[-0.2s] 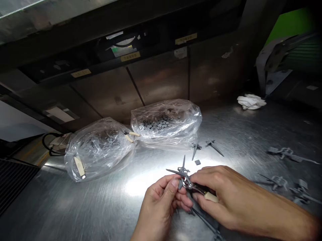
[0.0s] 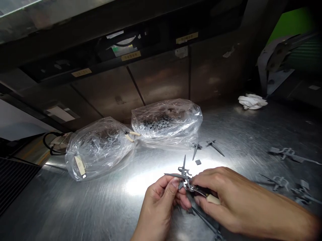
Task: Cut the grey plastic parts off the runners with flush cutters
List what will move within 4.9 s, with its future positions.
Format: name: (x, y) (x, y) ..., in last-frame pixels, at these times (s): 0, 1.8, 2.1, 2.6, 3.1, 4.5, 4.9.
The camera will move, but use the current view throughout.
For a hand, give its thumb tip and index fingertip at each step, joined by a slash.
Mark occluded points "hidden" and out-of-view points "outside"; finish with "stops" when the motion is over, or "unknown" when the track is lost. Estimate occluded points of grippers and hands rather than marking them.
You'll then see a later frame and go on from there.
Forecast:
flush cutters with cream handles: (202, 193) (303, 144) (297, 146) (262, 157) (215, 172) (207, 193) (207, 192)
grey plastic runner: (288, 153) (305, 152) (314, 150) (266, 166) (201, 188) (191, 180) (193, 184)
right hand: (202, 199)/(192, 206) (298, 152)/(299, 143) (294, 154)/(291, 143) unknown

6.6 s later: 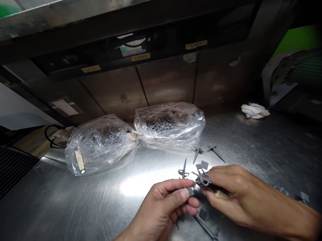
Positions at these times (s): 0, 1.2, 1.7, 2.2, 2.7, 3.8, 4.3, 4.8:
flush cutters with cream handles: (213, 189) hidden (208, 192) (208, 192) (207, 193) (252, 188) (223, 206) (219, 207)
grey plastic runner: (203, 179) (192, 178) (195, 181) (196, 184) (197, 185) (217, 174) stops
left hand: (193, 190)/(193, 184) (187, 177)/(186, 176) (193, 183)/(191, 182) (192, 183)/(190, 184) (194, 184)/(190, 186) (201, 194)/(197, 194) (204, 198)/(198, 198) (204, 199)/(198, 198)

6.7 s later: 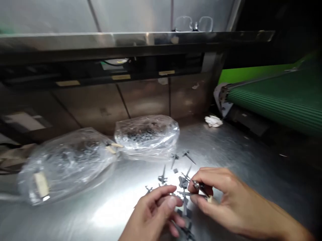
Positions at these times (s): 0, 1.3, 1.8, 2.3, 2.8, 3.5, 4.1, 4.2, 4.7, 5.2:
flush cutters with cream handles: (202, 189) (183, 196) (183, 195) (184, 196) (184, 196) (186, 189) (189, 176) (191, 176) (192, 179) (184, 207)
grey plastic runner: (185, 194) (172, 186) (168, 187) (170, 188) (171, 189) (178, 190) (181, 213) (184, 211) (172, 191) (170, 189)
left hand: (178, 196)/(180, 193) (168, 190)/(167, 187) (166, 189)/(165, 191) (167, 189)/(166, 192) (167, 191)/(167, 194) (167, 189)/(166, 193) (178, 213)/(185, 203) (186, 225)/(195, 213) (172, 190)/(169, 192) (170, 189)/(166, 188)
right hand: (198, 194)/(196, 201) (184, 196)/(181, 203) (177, 198)/(178, 208) (180, 197)/(180, 207) (177, 200)/(181, 209) (179, 190)/(179, 200) (188, 183)/(196, 187) (189, 182)/(198, 186) (187, 187)/(194, 192) (184, 213)/(188, 218)

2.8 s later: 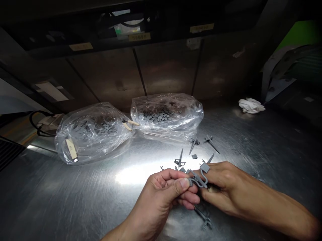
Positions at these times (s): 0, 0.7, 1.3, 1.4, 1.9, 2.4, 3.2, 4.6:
flush cutters with cream handles: (209, 186) (213, 179) (219, 166) (221, 166) (227, 171) (211, 198) (209, 185) (206, 187)
grey plastic runner: (199, 179) (204, 180) (207, 205) (210, 202) (197, 179) (196, 177) (198, 173) (199, 179)
left hand: (192, 178)/(190, 181) (192, 177)/(189, 180) (203, 204)/(212, 195) (213, 219)/(224, 207) (197, 178)/(193, 179) (195, 177)/(189, 174) (192, 173)/(189, 175) (196, 179)/(195, 184)
right hand: (200, 188)/(203, 198) (204, 179)/(202, 189) (216, 173)/(228, 181) (218, 173)/(231, 180) (217, 178)/(227, 186) (209, 204)/(214, 211) (201, 185)/(205, 194) (202, 189)/(198, 200)

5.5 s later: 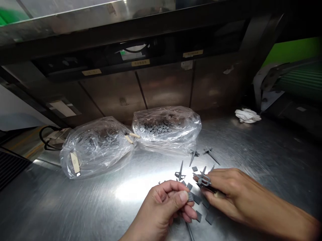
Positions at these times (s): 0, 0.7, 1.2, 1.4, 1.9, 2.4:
flush cutters with cream handles: (211, 189) (249, 164) (267, 166) (254, 160) (251, 166) (268, 160)
grey plastic runner: hidden (161, 197) (160, 200) (160, 202) (163, 201) (163, 178)
grey plastic runner: (203, 180) (228, 160) (228, 160) (228, 160) (228, 160) (215, 154)
grey plastic runner: (264, 193) (264, 193) (264, 193) (264, 193) (264, 193) (220, 182)
left hand: (192, 192)/(189, 196) (167, 208)/(166, 189) unknown
right hand: (205, 190)/(211, 201) (253, 173)/(234, 159) (258, 174)/(246, 159) (251, 165)/(242, 152) (249, 166)/(240, 163) (219, 165)/(214, 152)

